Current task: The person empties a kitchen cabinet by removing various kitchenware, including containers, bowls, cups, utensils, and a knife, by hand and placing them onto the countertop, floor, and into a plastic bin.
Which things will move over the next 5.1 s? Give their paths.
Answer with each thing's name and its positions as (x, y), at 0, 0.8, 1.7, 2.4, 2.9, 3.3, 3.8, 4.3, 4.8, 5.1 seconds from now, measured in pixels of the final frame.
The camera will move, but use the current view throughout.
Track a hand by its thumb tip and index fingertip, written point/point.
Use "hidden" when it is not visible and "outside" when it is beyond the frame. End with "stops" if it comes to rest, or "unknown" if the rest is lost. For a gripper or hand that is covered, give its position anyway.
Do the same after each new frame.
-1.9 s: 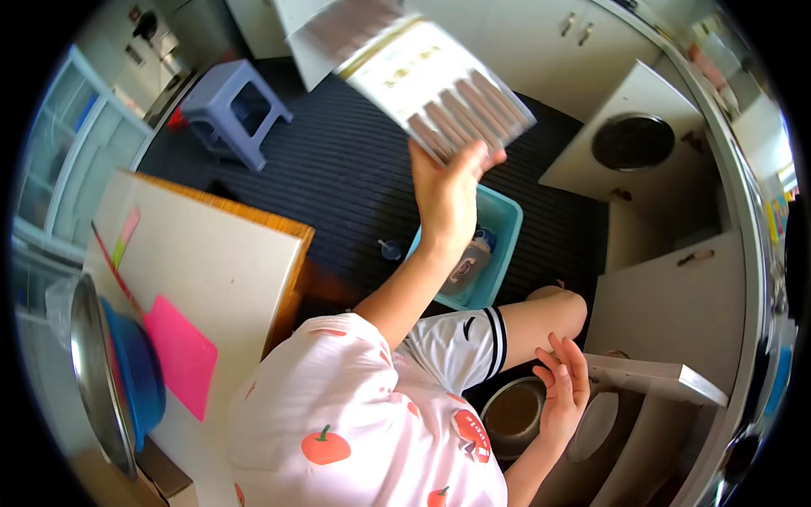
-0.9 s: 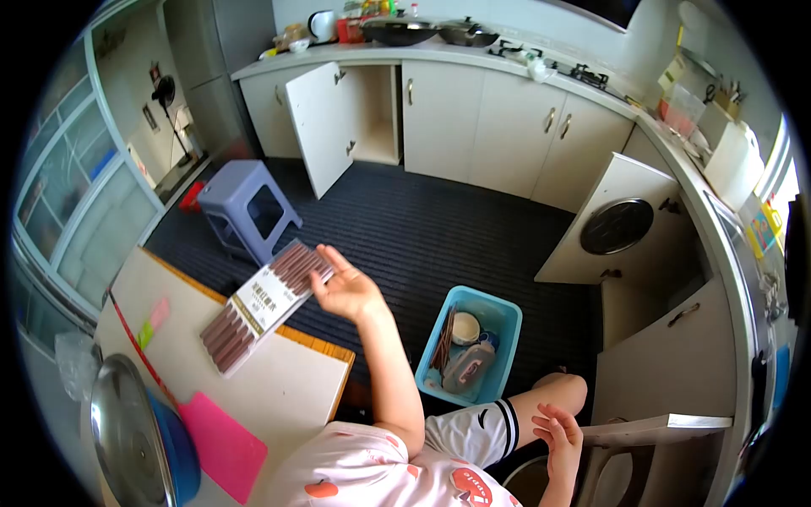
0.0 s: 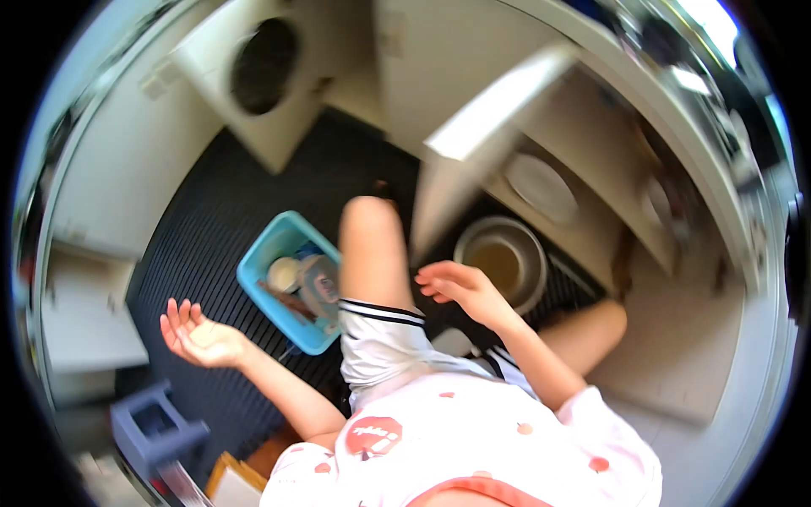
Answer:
manual food chopper with red lid: hidden hidden (658, 127) (654, 126) (648, 126) (636, 128) (629, 136) (606, 122) (600, 115) (606, 119)
large cream patterned ceramic bowl: hidden (684, 171) (653, 144) (652, 147) (651, 152) (641, 160) (639, 173) (610, 155) (602, 147) (607, 154)
left hand: (181, 337)/(169, 319) (586, 228)/(589, 225) (639, 135)/(648, 130) (638, 136)/(636, 128) (629, 139)/(626, 131) (614, 144)/(608, 136) (600, 153)/(596, 145) (577, 128)/(569, 117) (570, 123)/(570, 131) (576, 130)/(574, 136)
right hand: (441, 282)/(427, 275) (613, 253)/(609, 246) (605, 280)/(605, 274) (596, 274)/(595, 266) (594, 265)/(592, 259) (588, 254)/(584, 249) (584, 250)/(581, 245) (576, 259)/(574, 250) (571, 259)/(569, 245) (579, 262)/(576, 248)

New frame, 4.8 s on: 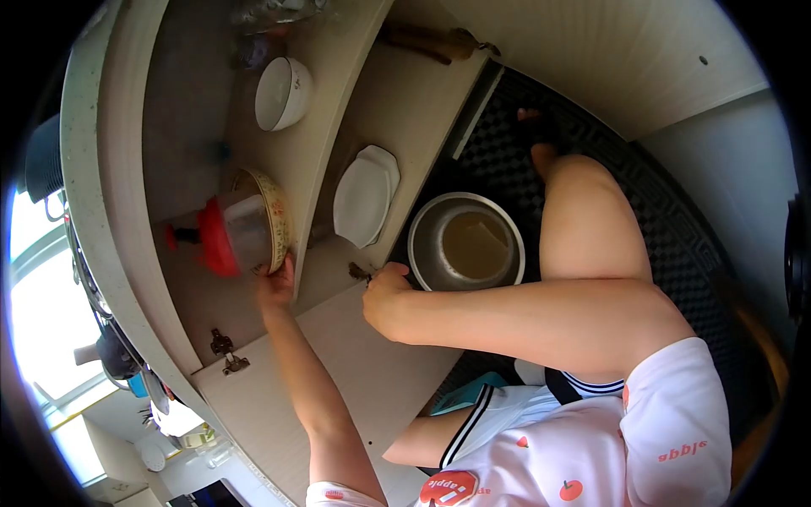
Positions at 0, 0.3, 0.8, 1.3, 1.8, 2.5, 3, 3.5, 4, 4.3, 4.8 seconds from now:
manual food chopper with red lid: (236, 233) (233, 233) (239, 230) (254, 259) (339, 370) (365, 440) (393, 450) (410, 449) (365, 439) (179, 439) hidden
large cream patterned ceramic bowl: (266, 221) (269, 221) (273, 209) (299, 254) (386, 342) (407, 412) (413, 429) (398, 443) (415, 424) (422, 417) (424, 422)
left hand: (266, 261)/(275, 251) (268, 260)/(278, 248) (277, 252)/(287, 239) (308, 298)/(315, 282) (384, 393)/(385, 371) (413, 440)/(397, 411) (425, 452)/(414, 435) (413, 463)/(402, 449) (432, 453)/(418, 429) (434, 445)/(427, 425) (432, 450)/(426, 430)
right hand: (407, 324)/(393, 307) (409, 312)/(395, 298) (388, 283)/(385, 278) (373, 257)/(371, 247) (336, 292)/(322, 265) (408, 460)/(374, 425) (454, 473)/(431, 436) (450, 488)/(421, 466) outside/(338, 494) outside unknown

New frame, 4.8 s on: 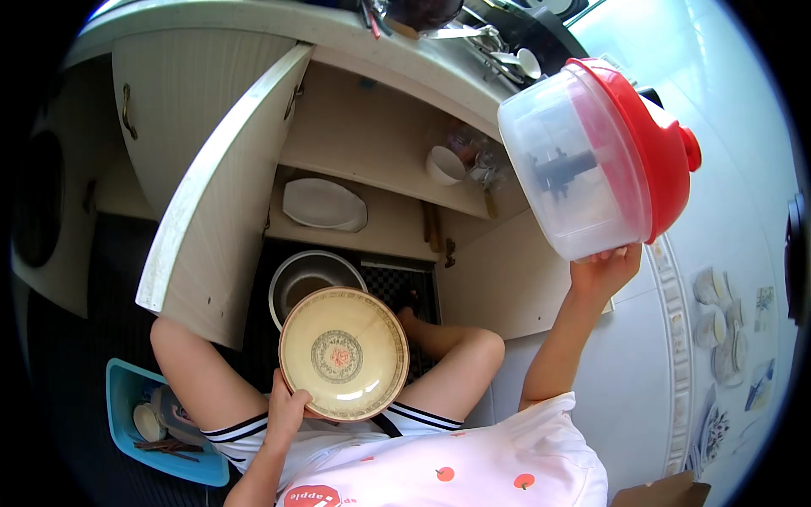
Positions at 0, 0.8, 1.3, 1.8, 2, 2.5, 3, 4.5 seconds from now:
manual food chopper with red lid: (596, 158) (597, 99) (599, 157) (599, 198) (598, 209) (569, 219) (545, 218) (454, 226)
large cream patterned ceramic bowl: (343, 354) (337, 357) (343, 357) (366, 337) (359, 322) (96, 331) hidden (97, 429)
left hand: (305, 392)/(297, 372) (300, 394)/(291, 368) (304, 395)/(294, 364) (308, 394)/(291, 345) (285, 402)/(270, 345) unknown
right hand: (629, 228)/(623, 230) (644, 156)/(644, 139) (645, 214)/(649, 194) (640, 249)/(642, 229) (636, 259)/(639, 239) (617, 269)/(615, 251) (603, 262)/(600, 247) (540, 258)/(544, 244)

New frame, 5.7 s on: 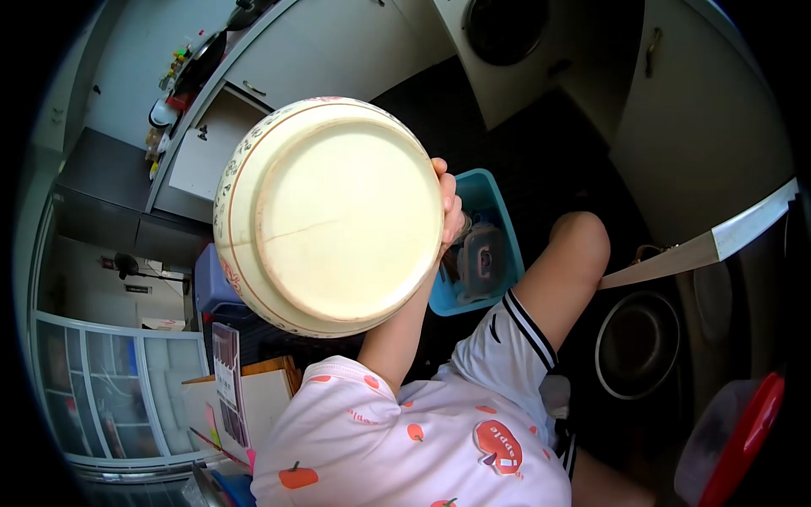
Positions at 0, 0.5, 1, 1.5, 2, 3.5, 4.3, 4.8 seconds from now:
manual food chopper with red lid: (731, 441) (737, 438) (737, 439) (741, 430) (745, 424) (723, 436) (513, 311) (461, 256)
large cream patterned ceramic bowl: (332, 217) (328, 233) (339, 218) (350, 218) (353, 214) (378, 249) (383, 256) (383, 256)
left hand: (389, 190)/(441, 166) (378, 194)/(422, 171) (386, 191)/(417, 176) (393, 204)/(410, 198) (366, 216)/(381, 205) (381, 273)/(376, 271) (403, 236)/(456, 228) (414, 244)/(431, 239)

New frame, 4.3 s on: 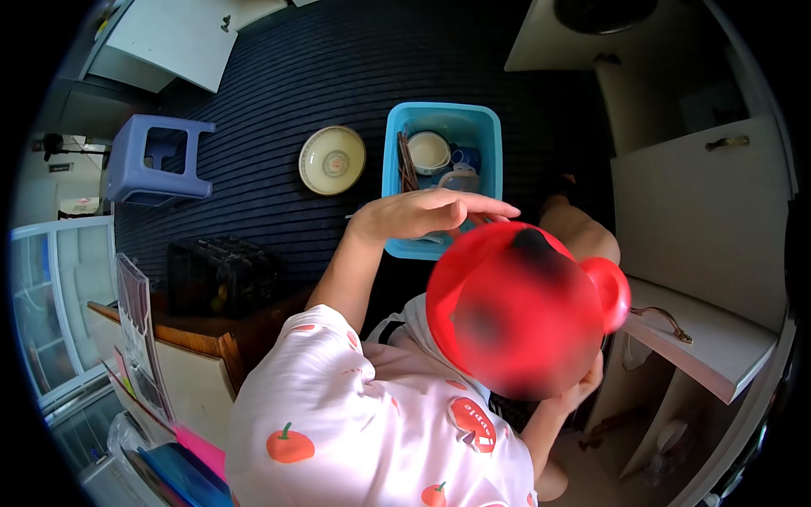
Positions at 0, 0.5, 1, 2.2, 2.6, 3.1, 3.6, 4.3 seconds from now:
manual food chopper with red lid: (513, 311) (460, 214) (336, 139) (320, 159) (318, 161) (318, 161) hidden hidden
left hand: (467, 215)/(510, 210) (413, 184)/(432, 182) (308, 157)/(318, 150) (309, 179)/(298, 185) (378, 154)/(351, 137) (643, 304)/(670, 273) (625, 426)/(631, 428) (686, 430)/(691, 438)
right hand: (564, 372)/(573, 338) (515, 248)/(524, 220) (545, 310)/(549, 281) (606, 398)/(607, 370) (597, 427)/(604, 404) (606, 474)/(616, 462) (624, 473)/(631, 464) (606, 436)/(610, 430)

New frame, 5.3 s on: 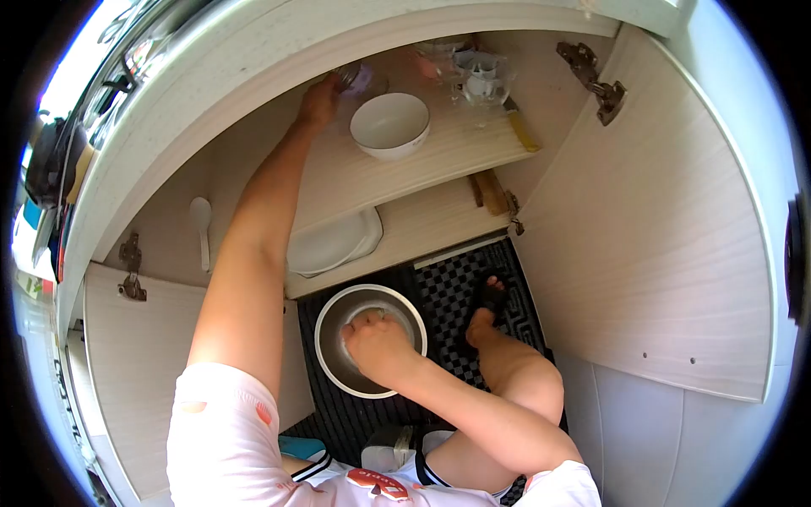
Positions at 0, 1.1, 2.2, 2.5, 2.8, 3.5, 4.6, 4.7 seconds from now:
clear glass jar with purple pattern: (361, 82) (286, 331) hidden hidden hidden hidden hidden hidden
small translucent plastic cup: hidden (294, 366) (257, 457) (231, 414) (197, 302) (212, 3) (161, 13) (161, 13)
left hand: (333, 92)/(336, 82) (262, 373)/(265, 364) (209, 480)/(189, 468) (168, 464)/(143, 446) (99, 418)/(75, 393) unknown
right hand: (360, 344)/(359, 335) (311, 379)/(316, 296) unknown

